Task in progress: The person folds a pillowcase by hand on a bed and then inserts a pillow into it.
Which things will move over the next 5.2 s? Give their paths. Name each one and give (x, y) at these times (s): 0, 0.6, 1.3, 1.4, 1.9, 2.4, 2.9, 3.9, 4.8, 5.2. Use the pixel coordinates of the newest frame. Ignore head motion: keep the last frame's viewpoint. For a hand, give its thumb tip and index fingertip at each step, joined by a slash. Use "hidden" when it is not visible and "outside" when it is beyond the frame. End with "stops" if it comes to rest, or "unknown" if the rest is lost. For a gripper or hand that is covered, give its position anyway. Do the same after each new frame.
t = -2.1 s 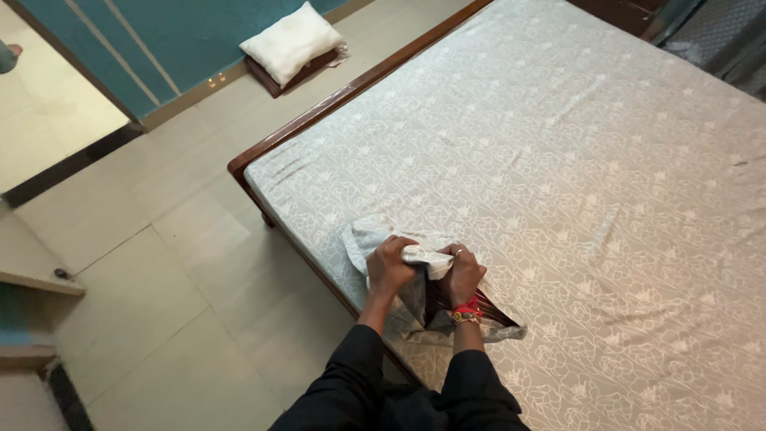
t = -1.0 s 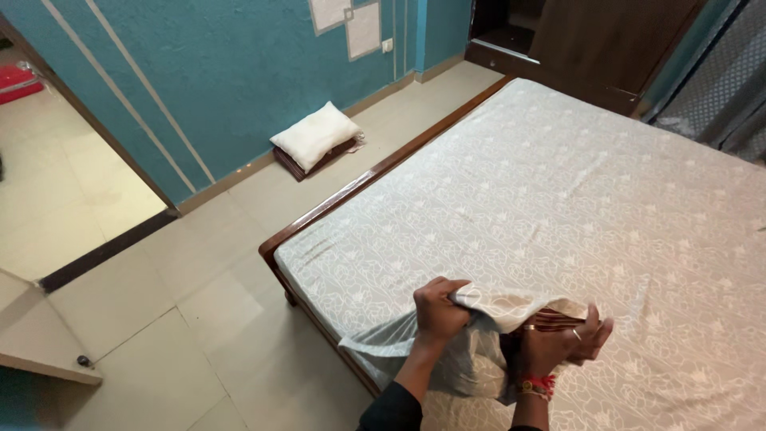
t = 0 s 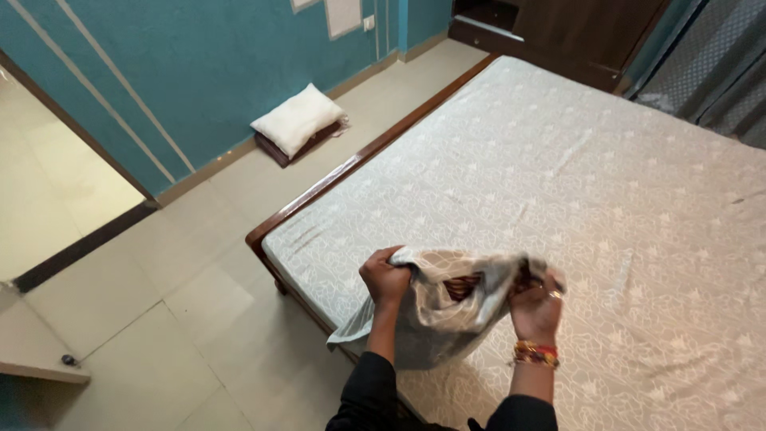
grey floral pillowcase: (443, 311) (437, 317) (439, 316) (445, 303) (433, 315) (437, 332) (451, 313) (412, 338) (418, 332) (410, 333)
maroon striped pillow: (462, 287) (453, 285) hidden hidden hidden (448, 313) (434, 299) hidden hidden hidden
left hand: (400, 260)/(399, 245) (382, 260)/(378, 250) (384, 258)/(380, 250) (385, 259)/(380, 250) (380, 262)/(377, 256) (398, 281)/(398, 270) (381, 270)/(379, 260) (379, 289)/(377, 280) (372, 286)/(368, 274) (392, 298)/(368, 276)
right hand: (546, 271)/(534, 267) (467, 303)/(470, 317) (411, 303)/(413, 286) (399, 318)/(399, 278) (421, 298)/(416, 286) (458, 231)/(457, 232) (390, 357)/(421, 368) (384, 268)/(410, 239) (461, 311)/(482, 300) (447, 304)/(471, 291)

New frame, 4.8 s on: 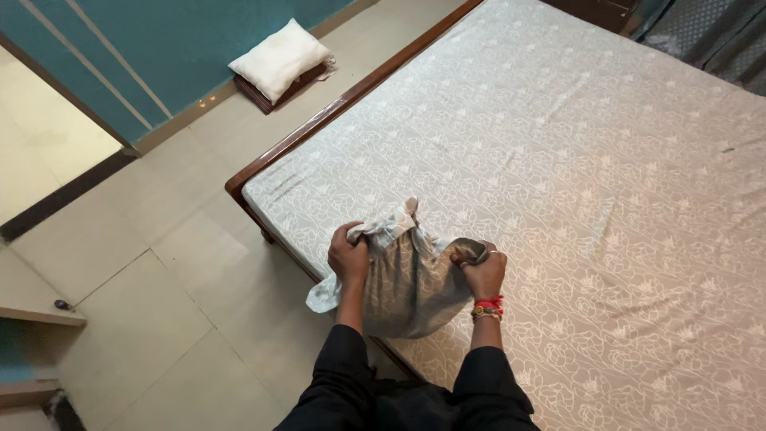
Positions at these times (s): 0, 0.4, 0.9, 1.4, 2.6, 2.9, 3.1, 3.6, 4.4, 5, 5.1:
grey floral pillowcase: (409, 278) (402, 279) (408, 279) (395, 287) (397, 299) (436, 292) (488, 290) (511, 319) (503, 318) (488, 339) (491, 346)
left hand: (362, 234)/(357, 222) (383, 246)/(357, 224) (335, 243)/(327, 258) (320, 243)/(319, 259) (333, 235)/(332, 240) (375, 210)/(381, 212) (425, 199)/(434, 197) (429, 320)/(419, 321) (438, 333)/(432, 323) (456, 384)/(460, 382) (462, 395)/(463, 393)
right hand: (454, 257)/(475, 245) (439, 250)/(464, 237) (510, 235)/(512, 231) (465, 267)/(478, 277) (482, 268)/(481, 270) (552, 292)/(543, 295) (603, 316)/(594, 315) (569, 407)/(573, 412) (523, 381)/(544, 372) (506, 410)/(517, 408) (508, 414)/(526, 414)

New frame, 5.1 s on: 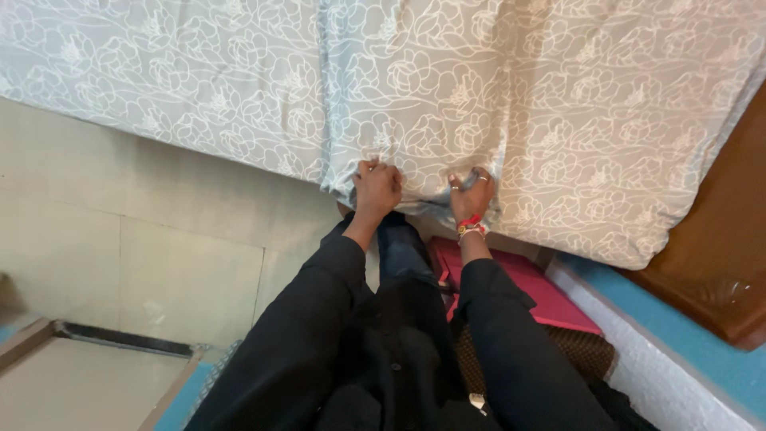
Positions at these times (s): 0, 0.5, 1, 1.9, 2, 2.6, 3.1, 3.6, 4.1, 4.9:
grey floral pillowcase: (416, 102) (419, 103) (416, 100) (475, 104) (486, 97) (378, 98) (383, 114) (391, 124) (395, 140) (409, 163)
left hand: (396, 184)/(397, 180) (382, 173)/(366, 139) (390, 173)/(375, 125) (426, 188)/(402, 133) (390, 179)/(373, 132) (336, 196)/(329, 181) (380, 204)/(348, 177) (370, 203)/(367, 204) (340, 220)/(343, 220) (347, 274)/(327, 268)
right hand: (453, 176)/(473, 167) (461, 168)/(500, 162) (464, 125)/(510, 124) (450, 107)/(472, 117) (429, 127)/(444, 137) (332, 193)/(349, 180) (419, 191)/(445, 168) (468, 172)/(505, 180) (501, 186)/(484, 203) (472, 219)/(484, 219)

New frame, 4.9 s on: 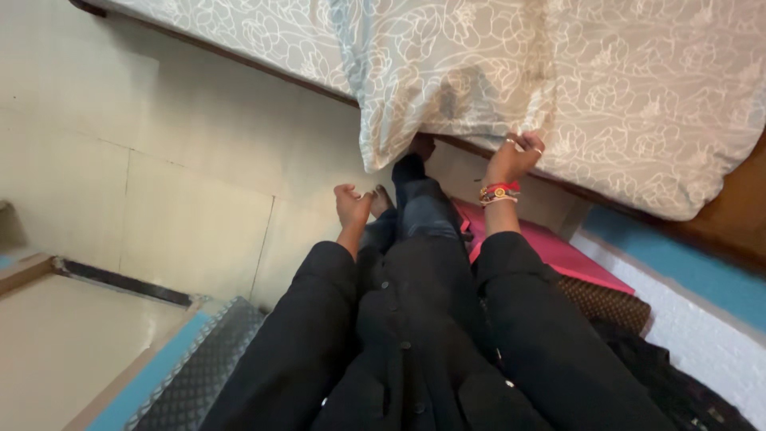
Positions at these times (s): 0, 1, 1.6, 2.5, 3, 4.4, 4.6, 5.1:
grey floral pillowcase: (449, 66) (402, 23) outside (711, 139) (719, 171) (735, 132) (754, 126) (735, 123)
left hand: (371, 192)/(350, 185) (378, 51)/(320, 38) (368, 26)/(323, 9) (619, 162)/(631, 131) (640, 172)/(649, 140) (681, 114)/(671, 105) (692, 118)/(690, 94) outside
right hand: (513, 133)/(527, 132) outside outside outside (730, 214)/outside outside outside outside

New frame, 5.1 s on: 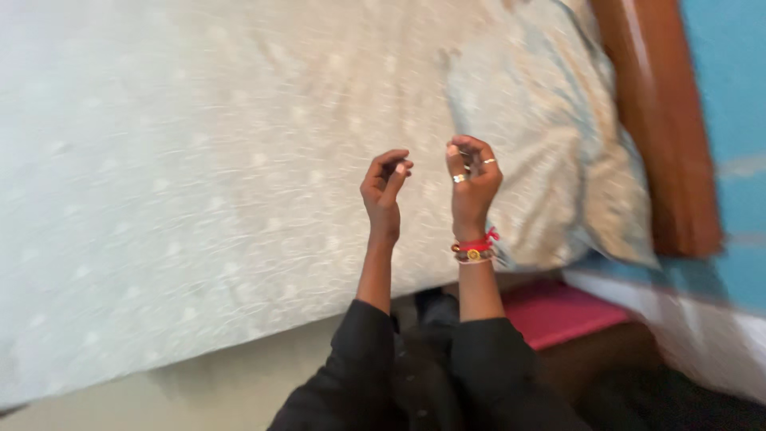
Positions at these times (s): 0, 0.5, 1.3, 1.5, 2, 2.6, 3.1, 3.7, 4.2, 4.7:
left hand: (402, 166)/(404, 153) outside outside outside outside outside outside outside outside outside
right hand: (452, 146)/(456, 141) (54, 245)/(54, 247) outside outside outside outside outside outside outside outside

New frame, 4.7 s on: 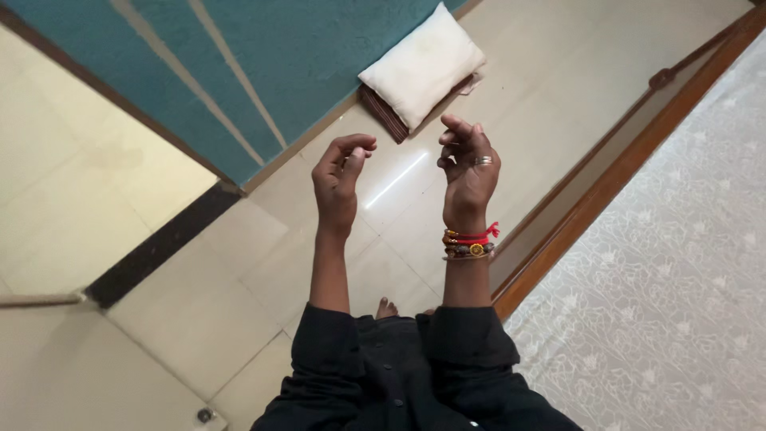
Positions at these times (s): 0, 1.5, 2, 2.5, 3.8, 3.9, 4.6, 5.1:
white pillow: (423, 67) (423, 67) (423, 67) (423, 67) (518, 61) (523, 71) (575, 64) (757, 83)
left hand: (360, 153)/(370, 146) (573, 13)/(580, 13) (568, 30)/(577, 18) (549, 31)/(561, 22) (483, 64)/(479, 42) (492, 72)/(487, 52) (554, 48)/(536, 28) (688, 70)/(678, 40)
right hand: (482, 132)/(448, 125) (705, 57)/(679, 46) (737, 62)/(707, 48) (660, 75)/(642, 69) (518, 110)/(512, 118) (512, 134)/(519, 130) (592, 121)/(588, 125) (724, 176)/(712, 177)

